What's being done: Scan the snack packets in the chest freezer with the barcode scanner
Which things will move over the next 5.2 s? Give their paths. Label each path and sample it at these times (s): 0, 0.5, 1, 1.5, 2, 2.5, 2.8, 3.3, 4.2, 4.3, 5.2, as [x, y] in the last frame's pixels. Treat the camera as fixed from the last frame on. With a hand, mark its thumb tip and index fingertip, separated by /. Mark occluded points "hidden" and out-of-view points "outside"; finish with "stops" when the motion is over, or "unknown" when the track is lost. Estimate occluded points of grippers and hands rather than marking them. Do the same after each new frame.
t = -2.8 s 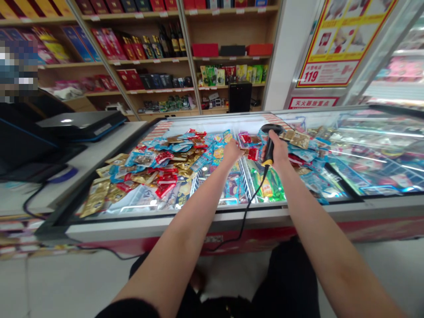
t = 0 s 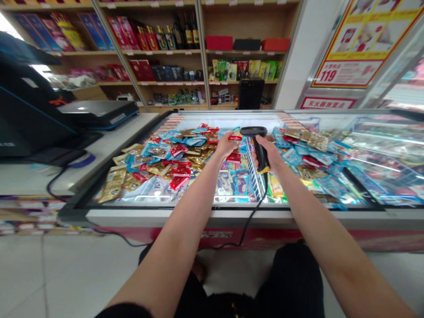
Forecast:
black and yellow barcode scanner: [258, 145] [258, 146] [259, 145] [260, 144] [261, 145] [260, 145] [260, 145] [260, 145] [267, 144] [278, 144] [334, 177]
red snack packet: [235, 139] [235, 138] [235, 134] [236, 131] [236, 131] [235, 131] [234, 131] [231, 130] hidden hidden hidden
left hand: [236, 147]/[236, 134] [237, 147]/[238, 140] [238, 141]/[234, 138] [237, 139]/[235, 136] [236, 138]/[236, 136] [234, 137]/[234, 135] [233, 136]/[233, 134] [230, 136]/[231, 131] [211, 127]/[206, 116] [226, 123]/[222, 112] [308, 142]/[297, 136]
right hand: [256, 135]/[252, 144] [256, 135]/[251, 144] [256, 135]/[252, 144] [259, 133]/[252, 144] [258, 133]/[252, 144] [258, 133]/[252, 144] [259, 133]/[252, 144] [258, 134]/[251, 144] [262, 136]/[258, 143] [274, 136]/[267, 142] [340, 167]/[328, 171]

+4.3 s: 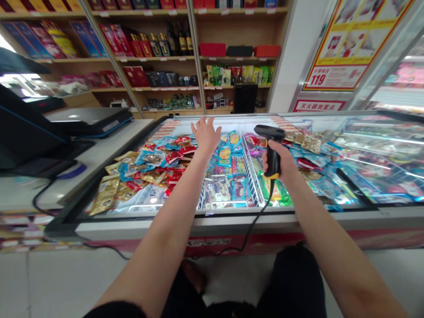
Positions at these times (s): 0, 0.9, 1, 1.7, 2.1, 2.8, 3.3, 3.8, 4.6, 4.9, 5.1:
black and yellow barcode scanner: [272, 148] [329, 178] [324, 174] [327, 168] [306, 158] [269, 147] [257, 129] [255, 134] stops
red snack packet: [231, 157] [231, 157] [231, 157] [231, 157] [240, 168] [248, 132] [240, 135] [237, 135] stops
gold snack packet: hidden [310, 144] [307, 149] [268, 163] stops
left hand: [221, 128]/[216, 118] [302, 145]/[291, 138] [299, 148]/[287, 141] [251, 156]/[242, 148] [241, 161]/[236, 158] [241, 141]/[239, 139] [236, 143]/[233, 141] stops
right hand: [268, 141]/[262, 146] [333, 169]/[322, 173] [326, 163]/[319, 171] [330, 157]/[324, 163] [304, 145]/[301, 155] [270, 135]/[265, 142] [258, 114]/[252, 124] [257, 123]/[249, 130] stops

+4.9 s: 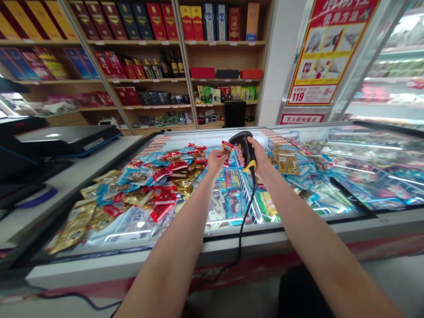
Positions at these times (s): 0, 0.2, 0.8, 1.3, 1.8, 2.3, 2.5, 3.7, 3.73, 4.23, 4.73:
black and yellow barcode scanner: [246, 148] [246, 148] [246, 148] [263, 146] [272, 147] [260, 151] [255, 152] [251, 156] [251, 156] [264, 148] [274, 144]
blue snack packet: hidden hidden hidden hidden [248, 164] [230, 152] [224, 152] [229, 155] [229, 155] hidden hidden
left hand: [226, 157]/[223, 155] [226, 156]/[223, 155] [227, 157]/[223, 152] [198, 150]/[192, 142] [251, 162]/[245, 161] [230, 155]/[225, 154] [222, 155]/[218, 153] [226, 157]/[221, 156] [225, 157]/[221, 156] [191, 152]/[185, 143] [250, 161]/[242, 164]
right hand: [248, 139]/[239, 145] [248, 138]/[239, 145] [247, 139]/[239, 146] [265, 136]/[255, 142] [273, 137]/[265, 142] [260, 141]/[252, 148] [256, 142]/[248, 150] [250, 144]/[241, 154] [251, 144]/[241, 153] [268, 135]/[256, 144] [281, 132]/[268, 140]

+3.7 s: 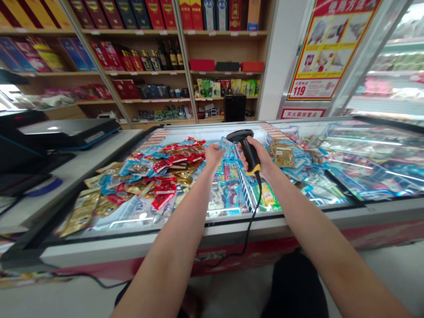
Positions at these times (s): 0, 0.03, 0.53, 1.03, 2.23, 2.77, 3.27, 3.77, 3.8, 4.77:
black and yellow barcode scanner: [247, 148] [247, 148] [260, 141] [271, 137] [246, 152] [245, 154] [245, 155] [248, 152] [248, 152] [266, 141]
gold snack packet: [258, 167] [258, 167] [258, 167] [258, 167] [219, 144] [218, 145] [218, 146] [213, 140] [210, 139] hidden
left hand: [224, 150]/[219, 150] [223, 150]/[219, 149] [190, 145]/[184, 137] [247, 154]/[240, 157] [216, 145]/[214, 144] [215, 145]/[212, 146] [214, 146]/[211, 147] [205, 140]/[202, 134] [202, 139]/[199, 132] [255, 175]/[238, 164]
right hand: [247, 138]/[238, 147] [247, 137]/[238, 146] [265, 128]/[252, 137] [277, 126]/[265, 133] [241, 144]/[237, 152] [240, 147]/[237, 156] [240, 147]/[238, 157] [244, 143]/[240, 152] [245, 143]/[240, 152] [269, 129]/[260, 137]

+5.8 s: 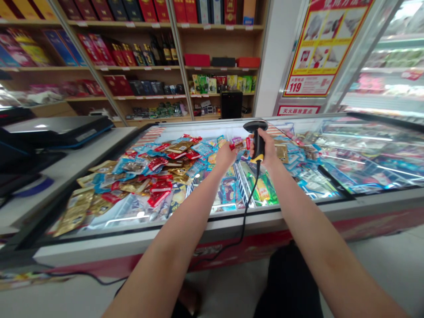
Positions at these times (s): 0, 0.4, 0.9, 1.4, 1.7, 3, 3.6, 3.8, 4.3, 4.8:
black and yellow barcode scanner: [257, 139] [249, 142] [245, 144] [244, 145] [244, 145] [246, 145] [250, 143] [251, 142] [252, 143] [247, 144]
red snack packet: [238, 145] [222, 142] [223, 143] [221, 142] [220, 141] [198, 129] hidden hidden hidden hidden
blue snack packet: hidden hidden hidden hidden hidden hidden hidden hidden [233, 152] [225, 145]
left hand: [235, 149]/[234, 148] [225, 150]/[221, 148] [225, 151]/[223, 149] [223, 150]/[219, 149] [222, 149]/[219, 149] [194, 138]/[187, 125] [189, 141]/[183, 138] [222, 145]/[215, 144] [235, 156]/[227, 148] [224, 149]/[222, 147]
right hand: [258, 125]/[249, 135] [251, 131]/[241, 139] [247, 132]/[238, 142] [244, 133]/[236, 144] [244, 132]/[235, 144] [247, 133]/[237, 144] [252, 130]/[241, 140] [256, 128]/[243, 138] [256, 126]/[242, 137] [246, 132]/[237, 143]

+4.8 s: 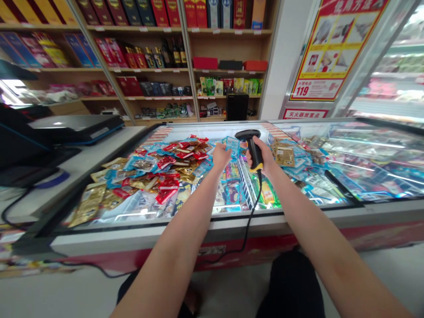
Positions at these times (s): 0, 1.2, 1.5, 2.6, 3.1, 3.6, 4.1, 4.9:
blue snack packet: [231, 147] [228, 146] [192, 131] hidden hidden hidden hidden hidden
blue snack packet: hidden hidden hidden [245, 157] [240, 157] [225, 146] stops
left hand: [230, 151]/[228, 149] [223, 147]/[220, 144] [188, 135]/[184, 130] [246, 157]/[246, 154] [239, 161]/[236, 157] [224, 150]/[225, 144] [218, 149]/[217, 138] [219, 149]/[218, 138]
right hand: [253, 134]/[243, 145] [250, 138]/[243, 147] [252, 136]/[244, 146] [263, 130]/[251, 138] [259, 132]/[249, 140] [250, 139]/[245, 149] [249, 140]/[242, 150] [248, 141]/[242, 152]

